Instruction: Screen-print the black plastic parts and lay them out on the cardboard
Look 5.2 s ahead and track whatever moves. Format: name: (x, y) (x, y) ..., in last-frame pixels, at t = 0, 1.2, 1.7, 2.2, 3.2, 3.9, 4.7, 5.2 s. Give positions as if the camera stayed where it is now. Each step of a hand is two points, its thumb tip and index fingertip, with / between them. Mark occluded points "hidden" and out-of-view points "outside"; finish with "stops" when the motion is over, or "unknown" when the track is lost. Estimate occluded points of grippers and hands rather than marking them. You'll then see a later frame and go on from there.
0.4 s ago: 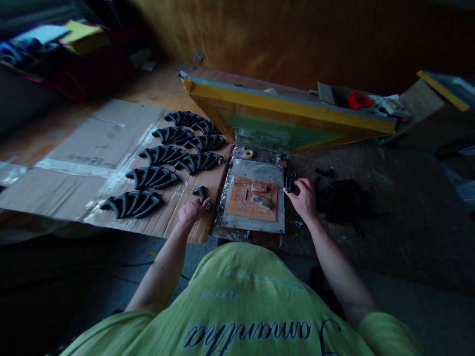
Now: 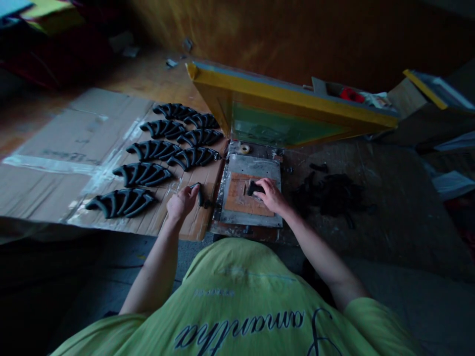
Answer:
hinged screen-printing frame with yellow tape: (281, 114) hidden (252, 188) (253, 187) (287, 115) (287, 115) (287, 115) (281, 134)
small ink squeegee: hidden (258, 166) (260, 192) (257, 168) hidden hidden hidden hidden
black T-shaped plastic part: (255, 188) hidden hidden hidden (249, 190) (181, 198) hidden hidden
black T-shaped plastic part: hidden hidden hidden hidden hidden (300, 189) (276, 178) (252, 189)
right hand: (256, 191)/(252, 184) (260, 169)/(262, 155) (257, 198)/(255, 199) (255, 174)/(252, 161) (254, 191)/(253, 192) (296, 183)/(298, 185) (286, 182)/(277, 175) (259, 195)/(250, 190)

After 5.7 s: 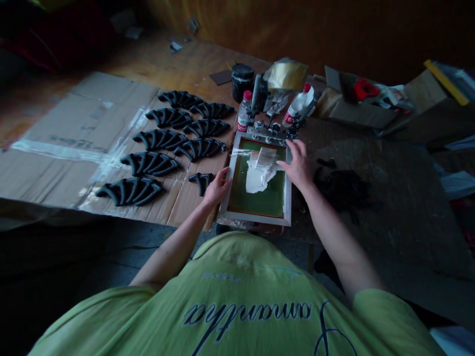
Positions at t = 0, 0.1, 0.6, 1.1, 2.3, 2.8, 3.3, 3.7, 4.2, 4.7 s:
hinged screen-printing frame with yellow tape: (262, 175) (259, 180) (259, 180) hidden (304, 106) (304, 106) (267, 176) (258, 181) (258, 181) (265, 181)
small ink squeegee: (266, 158) (265, 159) (263, 180) (268, 151) hidden hidden (271, 141) (259, 164) (260, 182) (270, 147)
black T-shaped plastic part: hidden hidden hidden hidden (181, 190) (198, 188) stops
black T-shaped plastic part: hidden hidden hidden hidden (302, 183) (262, 185) hidden hidden hidden hidden
right hand: (283, 161)/(285, 148) (268, 163)/(270, 152) (265, 187)/(262, 188) (273, 152)/(274, 137) (300, 179)/(299, 180) (266, 184)/(261, 181) (294, 167)/(289, 165) (262, 173)/(264, 170) (266, 187)/(262, 189) (291, 143)/(293, 133)

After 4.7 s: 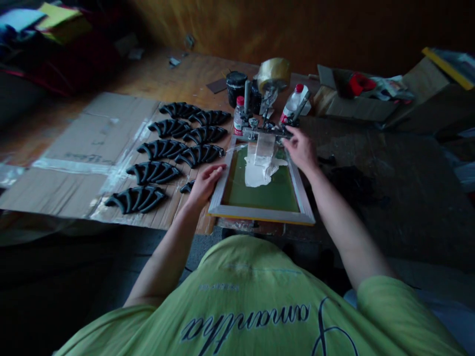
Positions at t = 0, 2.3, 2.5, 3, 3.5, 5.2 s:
hinged screen-printing frame with yellow tape: (261, 182) (277, 105) (277, 105) (277, 105) (277, 105) (256, 182)
small ink squeegee: (265, 148) hidden hidden hidden hidden (262, 161)
black T-shaped plastic part: hidden (267, 180) (255, 184) (255, 183) (253, 185) hidden
right hand: (286, 143)/(287, 132) (271, 182)/(267, 176) (259, 184)/(252, 182) (253, 187)/(250, 176) (246, 194)/(245, 180) (261, 166)/(261, 155)

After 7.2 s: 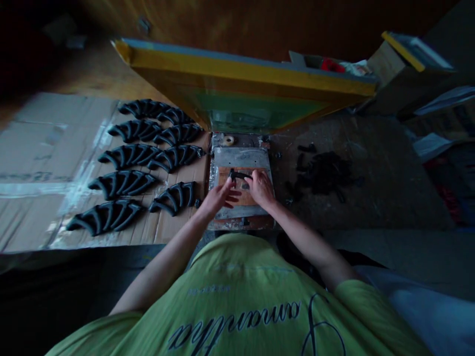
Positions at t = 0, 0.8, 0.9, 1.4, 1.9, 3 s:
black T-shaped plastic part: (240, 176) (155, 212) (155, 212) (152, 214) (153, 201) (153, 201)
black T-shaped plastic part: hidden (290, 182) (290, 182) (296, 172) (279, 175) (245, 180)
left hand: (229, 172)/(234, 183) (161, 211)/(170, 219) (161, 211)/(166, 221) (189, 202)/(173, 198) (194, 201)/(183, 199) (190, 181)/(176, 174)
right hand: (243, 181)/(246, 182) (287, 187)/(285, 180) (286, 187)/(286, 181) (297, 171)/(304, 171) (282, 173)/(287, 171) (246, 180)/(248, 172)

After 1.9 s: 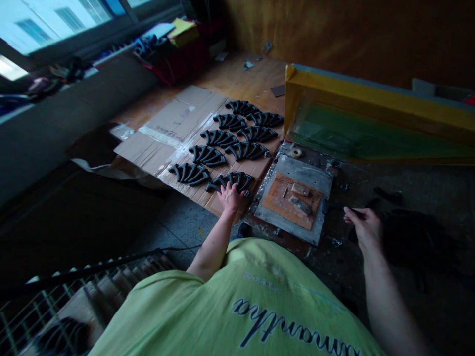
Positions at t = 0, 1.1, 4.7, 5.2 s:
hinged screen-printing frame with yellow tape: (371, 124) (371, 124) hidden outside
black T-shaped plastic part: (335, 208) (295, 194) stops
left hand: (244, 191)/(237, 185) (250, 174)/(242, 164) unknown
right hand: (343, 208)/(350, 209) (299, 195)/(304, 189) (404, 192)/(409, 188) (372, 196)/(373, 195)

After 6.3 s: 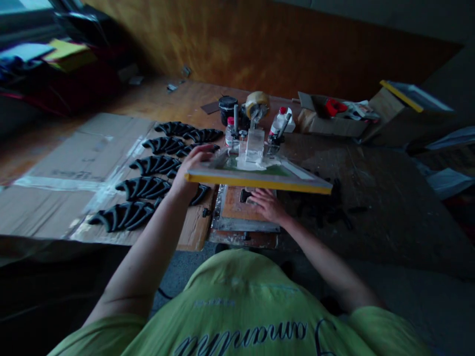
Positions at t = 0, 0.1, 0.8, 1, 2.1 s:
hinged screen-printing frame with yellow tape: (256, 171) (254, 175) (248, 194) (247, 194) (253, 187)
small ink squeegee: (255, 144) (255, 144) (248, 178) (251, 183) (254, 154)

